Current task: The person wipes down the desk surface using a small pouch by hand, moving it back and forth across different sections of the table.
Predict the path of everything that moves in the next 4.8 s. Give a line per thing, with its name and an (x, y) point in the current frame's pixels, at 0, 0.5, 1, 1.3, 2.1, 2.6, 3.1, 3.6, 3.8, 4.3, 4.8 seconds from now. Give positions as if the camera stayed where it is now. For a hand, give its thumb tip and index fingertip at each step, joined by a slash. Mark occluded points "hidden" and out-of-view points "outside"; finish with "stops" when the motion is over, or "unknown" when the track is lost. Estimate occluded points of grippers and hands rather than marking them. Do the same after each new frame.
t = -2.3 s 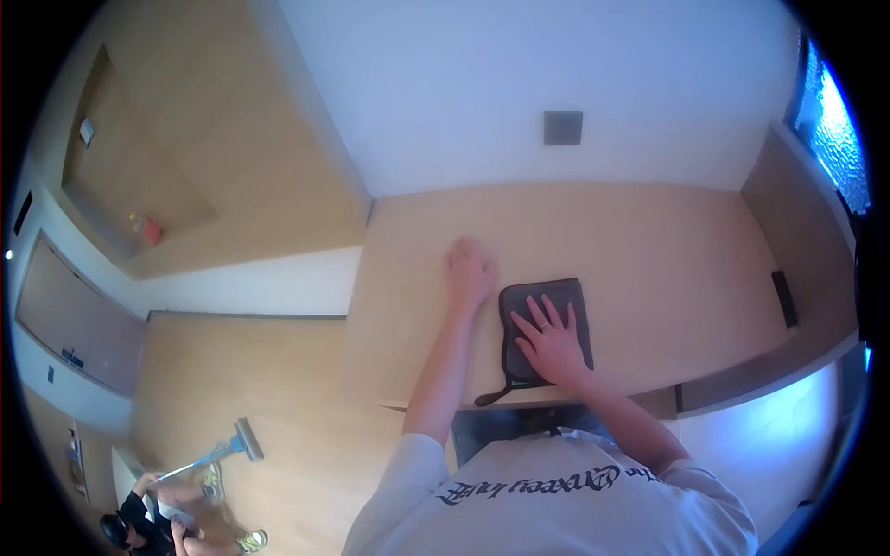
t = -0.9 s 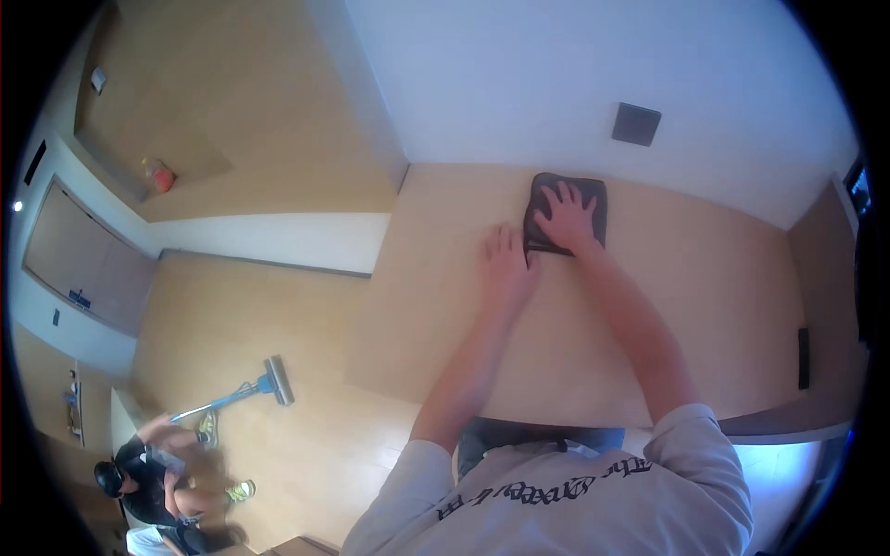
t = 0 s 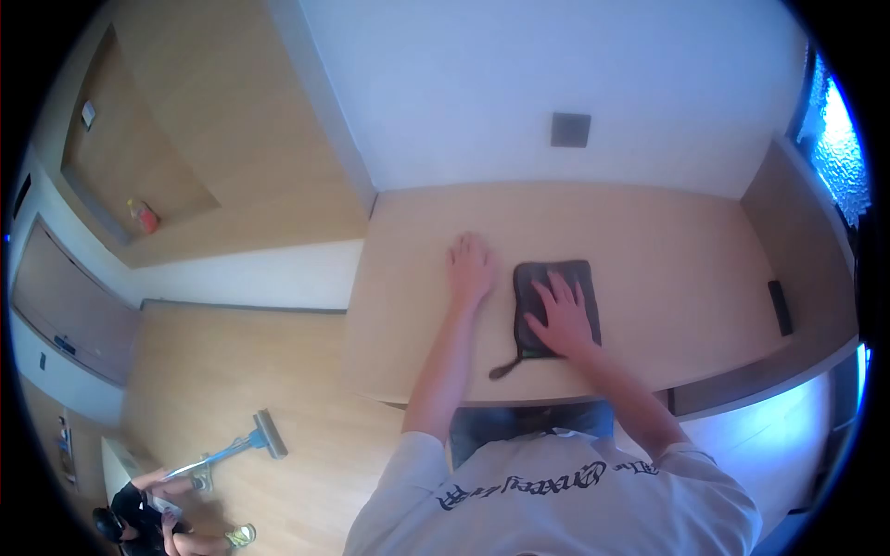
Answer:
dark gray pouch-like cloth with loop: (556, 309) (609, 265) (604, 212) (596, 202) (587, 352) (575, 232) (549, 204) (537, 317) (535, 311) (542, 226) (539, 199)
left hand: (488, 253)/(474, 236) (501, 241)/(488, 222) (517, 254)/(502, 232) (520, 265)/(503, 240) unknown
right hand: (528, 315)/(539, 278) (590, 274)/(595, 243) (583, 214)/(590, 190) (576, 197)/(588, 179) (560, 373)/(564, 327) (551, 237)/(556, 209) (530, 205)/(540, 185) (516, 331)/(517, 297) (515, 327)/(513, 293) (521, 231)/(526, 206) (518, 199)/(527, 178)

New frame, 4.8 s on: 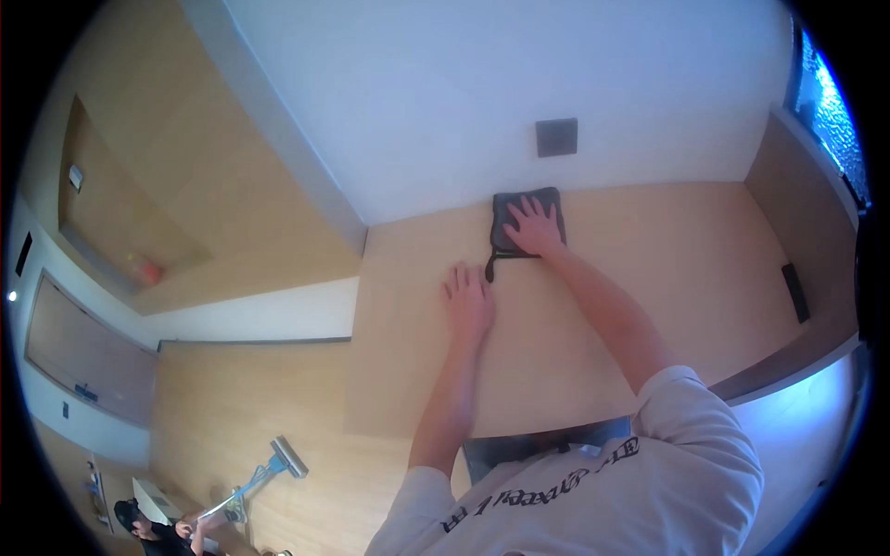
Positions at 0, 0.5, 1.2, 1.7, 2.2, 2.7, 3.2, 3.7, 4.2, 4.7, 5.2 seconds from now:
dark gray pouch-like cloth with loop: (527, 224) (537, 325) (514, 281) (515, 287) (517, 293) (527, 347) (514, 285) (502, 236) (537, 338) (537, 326) (509, 243)
left hand: (483, 285)/(476, 267) (480, 278)/(473, 262) (476, 284)/(461, 270) (478, 293)/(459, 276) (477, 281)/(458, 267) (478, 280)/(459, 265) (478, 284)/(457, 271) (482, 292)/(463, 272) (479, 277)/(462, 264) (480, 282)/(461, 268) (480, 293)/(462, 278)
right hand: (505, 227)/(512, 203) (519, 341)/(520, 303) (494, 295)/(492, 262) unknown

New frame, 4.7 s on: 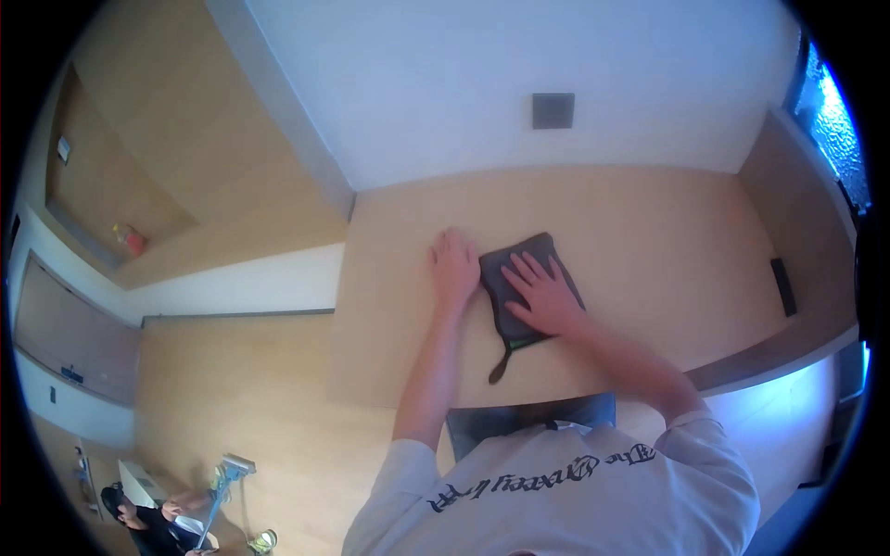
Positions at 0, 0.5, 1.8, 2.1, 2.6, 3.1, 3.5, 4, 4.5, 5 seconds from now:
dark gray pouch-like cloth with loop: (530, 291) (501, 208) (521, 276) (500, 228) (493, 201) (520, 287) (526, 320) (496, 224) (496, 208) (523, 285)
right hand: (510, 306)/(507, 268) (478, 212)/(487, 187) (494, 293)/(492, 255) (476, 239)/(480, 208) (475, 203)/(479, 182) (494, 303)/(495, 266) (503, 345)/(502, 298) (470, 240)/(477, 205) (479, 210)/(483, 188) (496, 309)/(499, 262)

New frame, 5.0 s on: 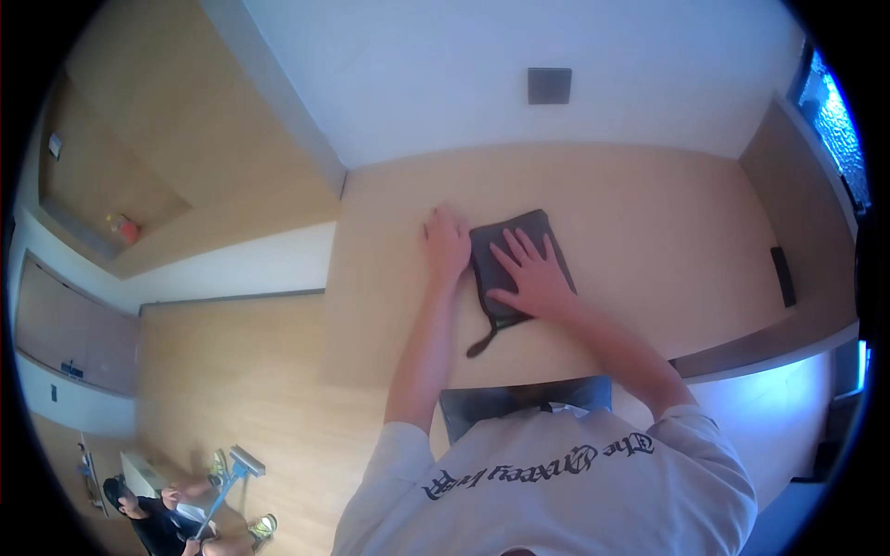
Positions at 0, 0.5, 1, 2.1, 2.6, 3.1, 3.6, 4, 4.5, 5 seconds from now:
dark gray pouch-like cloth with loop: (520, 268) (522, 244) (501, 184) (533, 287) (500, 196) (499, 193) (538, 334) (526, 290) (480, 176) (488, 203)
left hand: (462, 219)/(443, 205) (470, 225)/(448, 210) (472, 238)/(451, 218) (474, 232)/(454, 216) (471, 233)/(449, 215) (471, 231)/(451, 213) (470, 233)/(453, 215) (468, 230)/(450, 213) (451, 213)/(432, 200) (453, 224)/(435, 210)
right hand: (492, 293)/(496, 244) (491, 263)/(499, 218) (470, 188)/(487, 160) (503, 310)/(506, 262) (470, 205)/(484, 173) (478, 195)/(486, 172) (511, 365)/(513, 314) (495, 319)/(498, 268) (451, 186)/(462, 159) (468, 207)/(475, 181)

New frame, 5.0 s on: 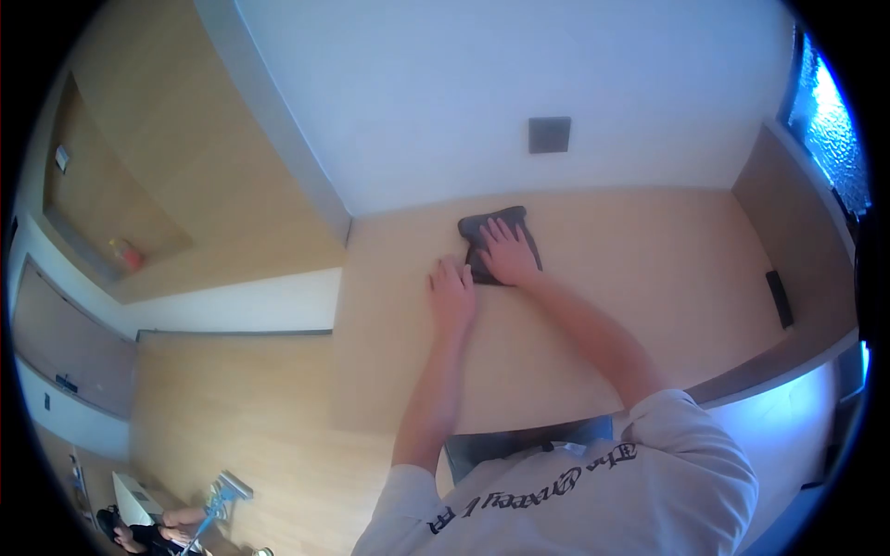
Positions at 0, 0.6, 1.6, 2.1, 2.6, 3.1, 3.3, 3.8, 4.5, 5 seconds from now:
dark gray pouch-like cloth with loop: (499, 247) (530, 353) (510, 240) (548, 354) (533, 312) (500, 243) (495, 230) (514, 282) (530, 310) (504, 230)
left hand: (467, 269)/(450, 255) (468, 277)/(451, 263) (482, 277)/(464, 263) (481, 271)/(465, 256) (480, 268)/(463, 254) (483, 280)/(463, 266) (482, 282)/(460, 264) (481, 273)/(460, 261) (482, 272)/(462, 258) (484, 279)/(464, 263)
right hand: (481, 251)/(486, 226) (505, 383)/(504, 334) (485, 249)/(494, 220) (520, 385)/(524, 333) (503, 336)/(509, 289) (471, 254)/(487, 220) (468, 236)/(482, 208) (493, 295)/(501, 259) (502, 331)/(502, 290) (479, 234)/(492, 208)

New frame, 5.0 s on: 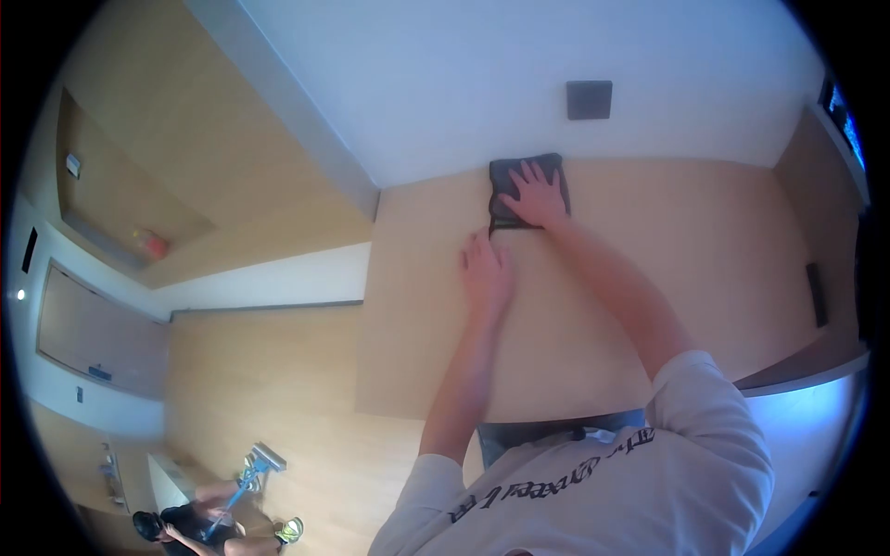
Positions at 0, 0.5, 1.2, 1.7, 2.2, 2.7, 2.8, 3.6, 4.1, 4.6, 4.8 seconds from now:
dark gray pouch-like cloth with loop: (528, 192) (543, 237) (564, 286) (547, 205) (547, 201) (570, 340) (570, 341) (532, 192) (547, 204) (576, 286) (582, 299)
right hand: (501, 198)/(514, 169) (522, 247)/(530, 213) (538, 305)/(539, 262) (520, 213)/(530, 183) (526, 203)/(535, 178) (547, 362)/(549, 313) (546, 363)/(547, 315) (505, 201)/(516, 170) (521, 212)/(532, 180) (551, 302)/(556, 260) (559, 317)/(562, 274)

